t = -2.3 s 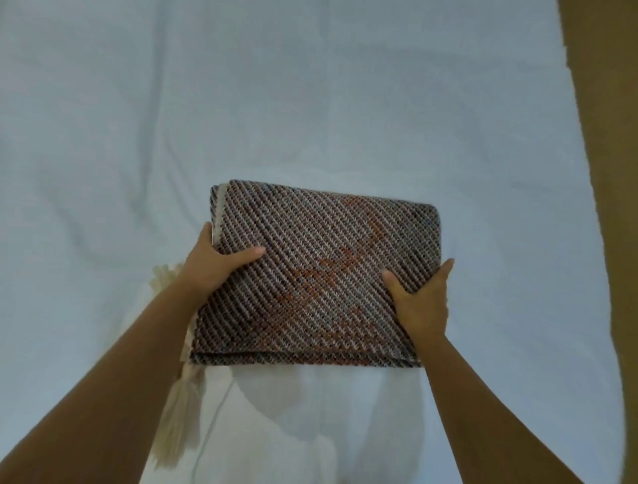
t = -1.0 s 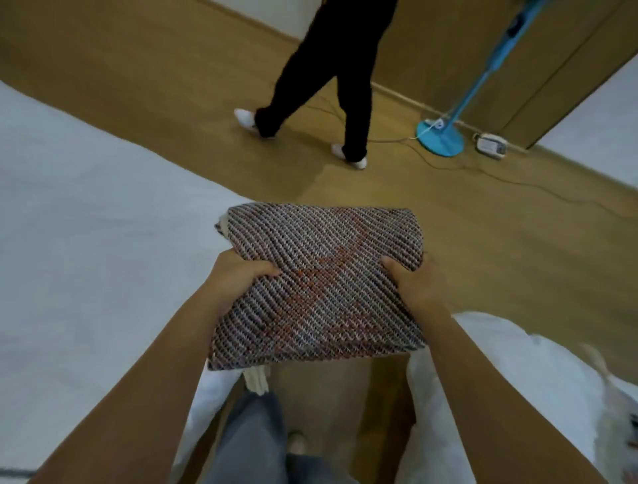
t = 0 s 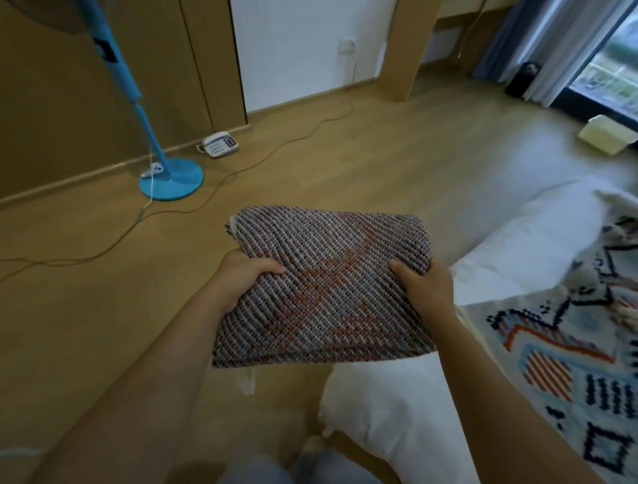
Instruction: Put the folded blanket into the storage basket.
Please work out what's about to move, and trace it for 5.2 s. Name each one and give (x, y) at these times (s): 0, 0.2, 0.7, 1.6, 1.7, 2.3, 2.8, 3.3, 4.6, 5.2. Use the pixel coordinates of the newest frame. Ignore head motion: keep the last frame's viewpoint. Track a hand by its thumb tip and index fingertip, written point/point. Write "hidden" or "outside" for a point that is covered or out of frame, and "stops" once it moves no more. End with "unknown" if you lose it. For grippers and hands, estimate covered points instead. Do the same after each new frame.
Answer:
folded brown-and-orange knit blanket: (327, 285) (346, 227) (397, 142) (517, 91) (529, 84) (602, 72) (636, 58) outside outside (620, 129)
left hand: (287, 267)/(279, 254) (313, 204)/(307, 195) (380, 117)/(378, 112) (508, 72)/(508, 68) (522, 66)/(520, 64) (592, 59)/(587, 60) (630, 44)/(625, 46) outside outside (608, 125)/(603, 124)
right hand: (391, 257)/(404, 253) (406, 205)/(418, 206) (448, 137)/(460, 150) (559, 91)/(566, 104) (571, 84)/(578, 97) outside outside outside outside (637, 136)/(636, 139)

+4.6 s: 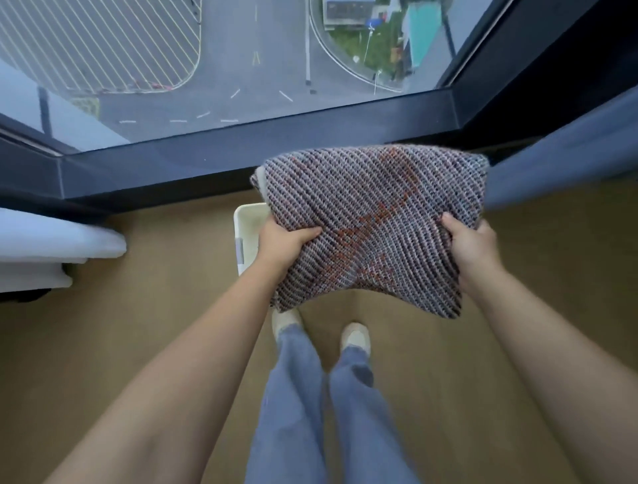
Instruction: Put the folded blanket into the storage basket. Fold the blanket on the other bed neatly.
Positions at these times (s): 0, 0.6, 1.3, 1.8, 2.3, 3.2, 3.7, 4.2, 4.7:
folded brown-and-orange knit blanket: (371, 225) (310, 242) (301, 244) (303, 246) (303, 244) (294, 242) (294, 242) hidden hidden
left hand: (323, 228)/(299, 209) (278, 245)/(263, 236) (292, 272)/(280, 229) (293, 273)/(275, 229) (303, 272)/(296, 223) (363, 326)/(367, 272) outside unknown
right hand: (440, 212)/(447, 206) (354, 231)/(357, 230) (323, 271)/(315, 223) (326, 273)/(320, 228) (308, 271)/(304, 224) (367, 313)/(401, 273) outside unknown

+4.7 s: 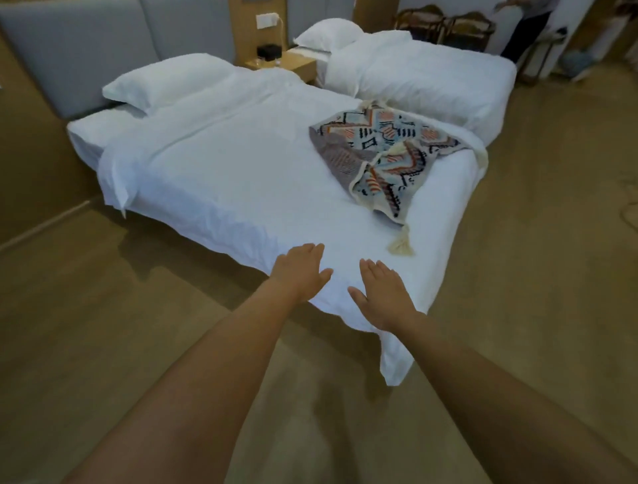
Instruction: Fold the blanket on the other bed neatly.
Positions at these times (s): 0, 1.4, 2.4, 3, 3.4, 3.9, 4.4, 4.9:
geometric-patterned tasseled blanket: (389, 158) (389, 158) (370, 160) (367, 156) (344, 137) (320, 136) (319, 137) (291, 134)
left hand: (332, 266)/(321, 241) (372, 151)/(373, 147) (375, 183)/(373, 171) (345, 173)/(348, 161) (276, 169)/(283, 158) (250, 178)/(254, 174) (251, 171)/(257, 167) (218, 173)/(217, 175)
right hand: (351, 283)/(362, 256) (375, 151)/(383, 149) (371, 184)/(382, 181) (349, 175)/(358, 174) (284, 176)/(296, 162) (263, 181)/(266, 177) (260, 181)/(263, 174) (219, 183)/(218, 175)

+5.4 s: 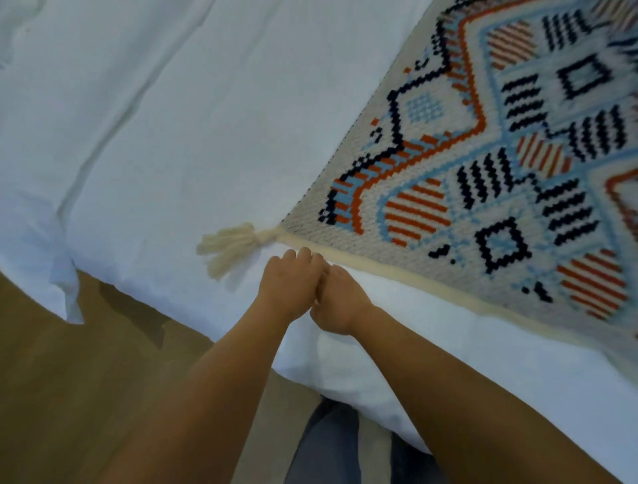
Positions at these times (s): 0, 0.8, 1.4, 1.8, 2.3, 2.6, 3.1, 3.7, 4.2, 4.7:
geometric-patterned tasseled blanket: (523, 150) (538, 156) (530, 151) (529, 109) (529, 109) (529, 109) (529, 109) (529, 109) (529, 109) (544, 105)
left hand: (306, 271)/(312, 258) (566, 344)/(579, 324) (569, 410)/(587, 385) outside outside outside outside outside outside outside
right hand: (310, 298)/(297, 271) outside outside outside outside outside outside outside outside outside

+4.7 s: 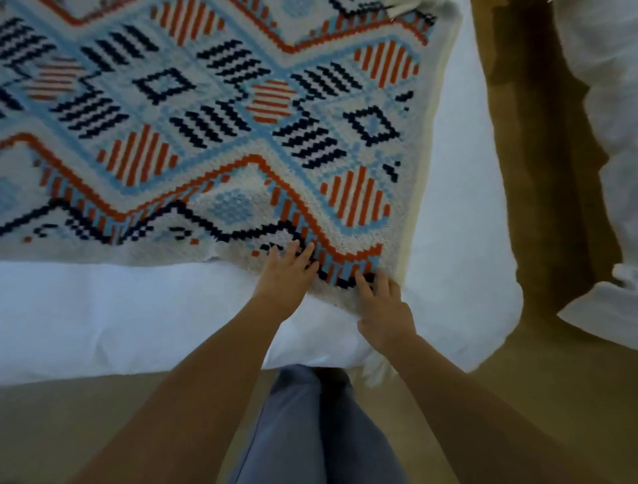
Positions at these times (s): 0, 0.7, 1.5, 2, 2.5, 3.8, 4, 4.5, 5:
geometric-patterned tasseled blanket: (199, 115) (242, 136) (261, 141) (261, 141) (282, 140) (320, 109) (315, 105) (332, 102) (355, 130)
left hand: (300, 279)/(317, 252) (373, 304)/(371, 272) (473, 166)/(458, 147) (443, 142)/(421, 124) (443, 104)/(422, 100) (469, 94)/(446, 76) (464, 118)/(436, 104) (442, 284)/(411, 274) (469, 299)/(445, 291)
right hand: (360, 313)/(359, 267) (439, 297)/(418, 267) (540, 164)/(521, 138) (495, 85)/(479, 78) (444, 26)/(435, 27) (458, 5)/outside (453, 33)/(444, 23) (432, 214)/(450, 221) (440, 261)/(447, 265)

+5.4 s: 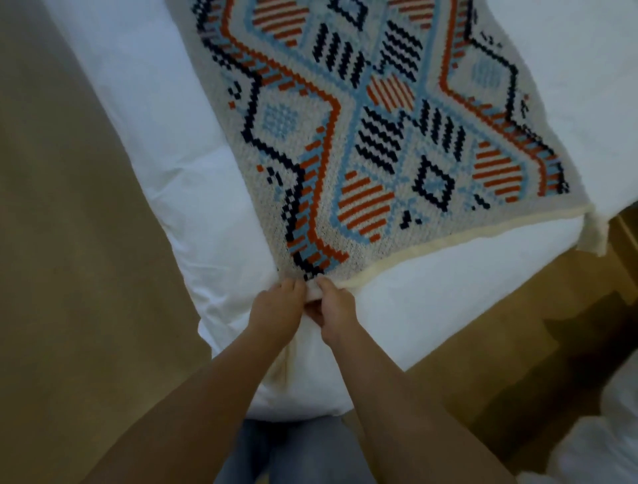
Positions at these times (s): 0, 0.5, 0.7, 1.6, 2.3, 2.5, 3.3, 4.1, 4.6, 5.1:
geometric-patterned tasseled blanket: (384, 105) outside outside outside outside outside outside outside outside (322, 8)
left hand: (298, 295)/(301, 278) (185, 126)/(193, 136) (142, 23)/(138, 37) outside outside outside outside outside outside outside
right hand: (315, 278)/(312, 283) (270, 118)/(281, 146) (245, 33)/(270, 74) outside outside outside outside outside outside outside

